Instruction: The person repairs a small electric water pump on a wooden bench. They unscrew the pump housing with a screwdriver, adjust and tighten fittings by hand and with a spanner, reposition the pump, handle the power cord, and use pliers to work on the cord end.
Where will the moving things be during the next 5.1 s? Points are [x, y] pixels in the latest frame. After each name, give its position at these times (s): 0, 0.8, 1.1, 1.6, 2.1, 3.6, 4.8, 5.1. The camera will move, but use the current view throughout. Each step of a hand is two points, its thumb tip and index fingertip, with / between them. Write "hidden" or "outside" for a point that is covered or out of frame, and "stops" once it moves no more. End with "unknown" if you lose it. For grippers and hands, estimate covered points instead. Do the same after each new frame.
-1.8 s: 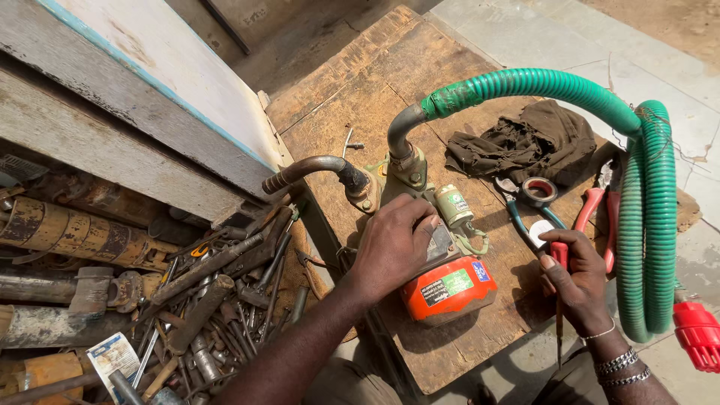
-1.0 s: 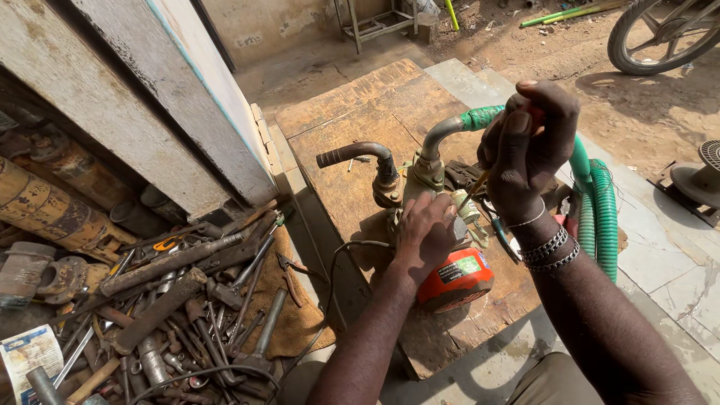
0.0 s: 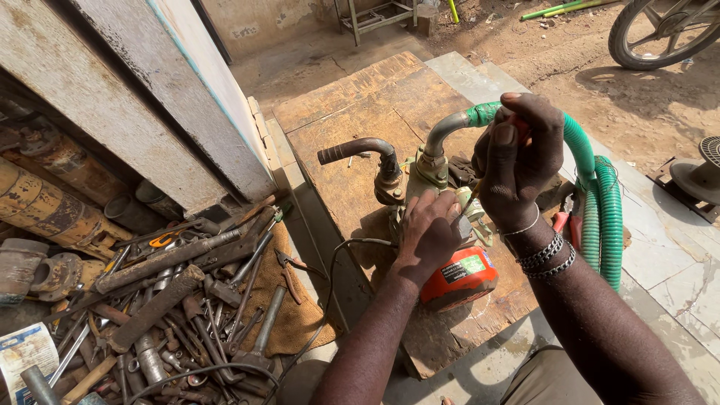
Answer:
red-handled screwdriver: [479, 186] [490, 180] [506, 168] [490, 168] [488, 168] [485, 162] [482, 171] [483, 162]
left hand: [455, 208]/[455, 206] [457, 203]/[455, 206] [455, 207]/[455, 209] [455, 207]/[453, 208] [454, 202]/[453, 209] [486, 171]/[484, 165] [487, 195]/[488, 166] [485, 175]/[485, 167]
right hand: [504, 126]/[509, 107] [510, 131]/[535, 116] [525, 165]/[551, 120] [496, 161]/[524, 120] [488, 160]/[520, 114] [488, 132]/[524, 113] [486, 129]/[531, 118] [502, 130]/[508, 114]

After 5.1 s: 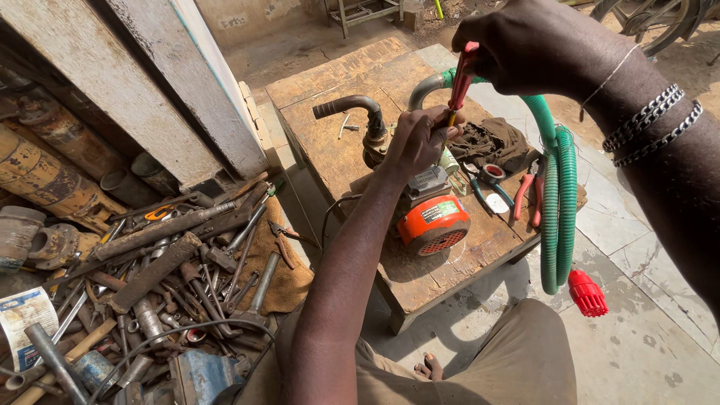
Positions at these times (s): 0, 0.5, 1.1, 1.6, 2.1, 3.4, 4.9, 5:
red-handled screwdriver: [454, 108] [452, 109] [451, 109] [453, 107] [445, 112] [429, 121] [423, 120] [423, 120]
left hand: [457, 125]/[458, 119] [459, 127]/[460, 124] [450, 140]/[456, 141] [448, 139]/[456, 142] [444, 141]/[450, 139] [416, 156]/[420, 142] stops
right hand: [466, 71]/[471, 59] [460, 66]/[468, 56] [461, 68]/[458, 48] [456, 57]/[486, 57] [439, 67]/[459, 67] [434, 84]/[443, 76] [437, 80]/[425, 63] [434, 79]/[424, 63]

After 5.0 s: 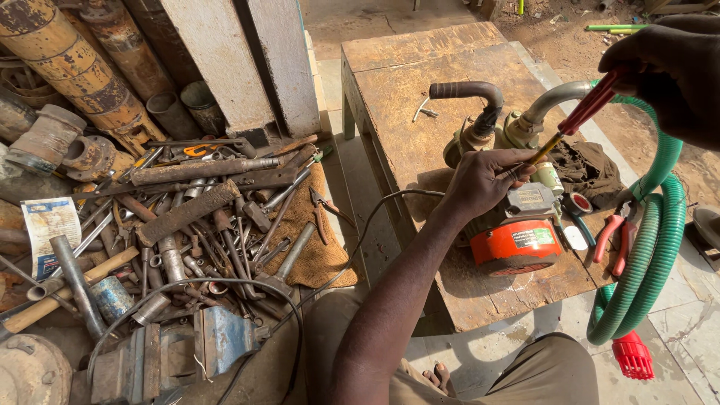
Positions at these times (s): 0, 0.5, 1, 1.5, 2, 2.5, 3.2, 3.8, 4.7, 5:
red-handled screwdriver: [561, 133] [562, 135] [565, 132] [563, 132] [558, 134] [558, 133] [562, 134] [558, 147] [580, 161] [569, 163]
left hand: [530, 170]/[535, 155] [532, 171]/[537, 154] [533, 170]/[539, 155] [529, 172]/[536, 157] [526, 171]/[535, 163] [529, 168]/[533, 168] [525, 167]/[538, 166] [529, 173]/[537, 166] [539, 197]/[542, 186] [536, 194]/[542, 189]
right hand: [609, 89]/[606, 66] [609, 91]/[606, 71] [615, 82]/[610, 66] [599, 87]/[619, 79] [598, 94]/[615, 81] [622, 80]/[625, 74] [614, 81]/[631, 84] [583, 102]/[633, 106] [644, 133]/[643, 109] [622, 123]/[660, 110]

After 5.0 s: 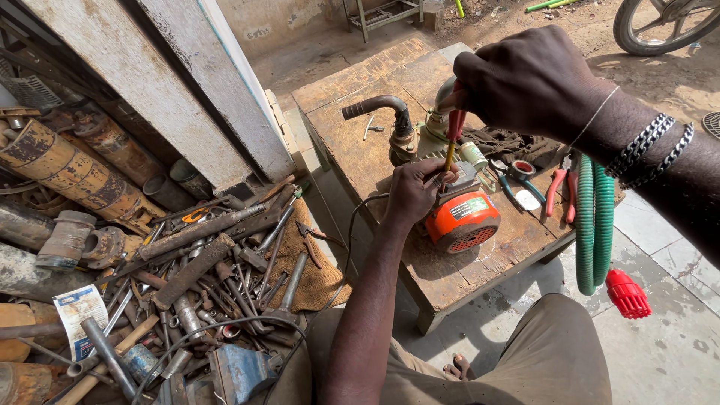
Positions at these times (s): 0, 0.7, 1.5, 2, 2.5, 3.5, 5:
red-handled screwdriver: [452, 139] [449, 130] [508, 115] [509, 119] [497, 121] [499, 115] [378, 199]
left hand: [450, 171]/[455, 166] [447, 167]/[455, 163] [495, 153]/[493, 137] [495, 160]/[499, 142] [493, 157]/[498, 146] [492, 150]/[495, 150] [405, 235]/[388, 202]
right hand: [453, 101]/[481, 83] [447, 82]/[483, 74] [530, 70]/[523, 55] [535, 73]/[531, 61] [518, 79]/[511, 60] [510, 74]/[524, 64] [519, 204]/[550, 176]

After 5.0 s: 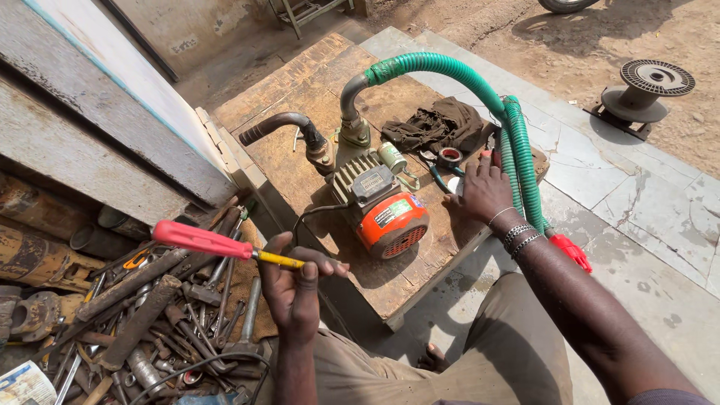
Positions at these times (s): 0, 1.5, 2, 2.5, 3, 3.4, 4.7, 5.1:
red-handled screwdriver: [248, 251] [338, 322] [262, 264] [181, 326] stops
teal-handled wire cutters: [442, 174] [348, 370] [281, 274] [196, 326] [210, 329] stops
roll of black tape with red core: [450, 156] [450, 156] hidden hidden hidden [296, 343] outside outside
left hand: [310, 267]/[289, 234] [356, 343]/[347, 322] [275, 282]/[265, 269] [204, 329]/[166, 333] [252, 349]/[254, 336] [248, 360]/[261, 338] outside outside
right hand: [450, 194]/[474, 161] [437, 181]/[443, 162] [425, 198]/[421, 185] unknown

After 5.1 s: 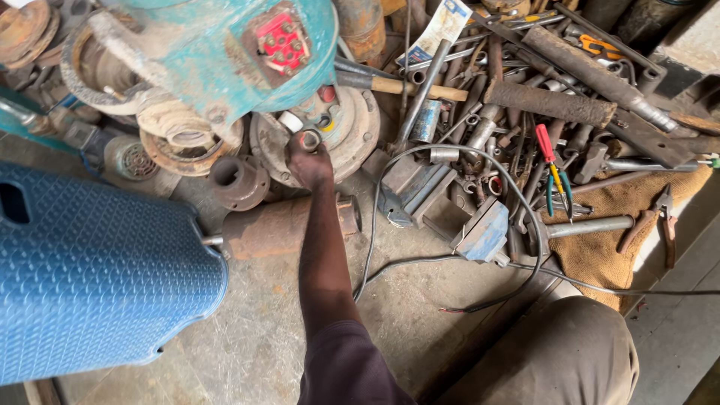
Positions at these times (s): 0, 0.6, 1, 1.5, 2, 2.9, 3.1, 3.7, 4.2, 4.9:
left hand: [321, 146]/[300, 134] [439, 179]/[409, 165] outside outside outside outside outside outside outside outside

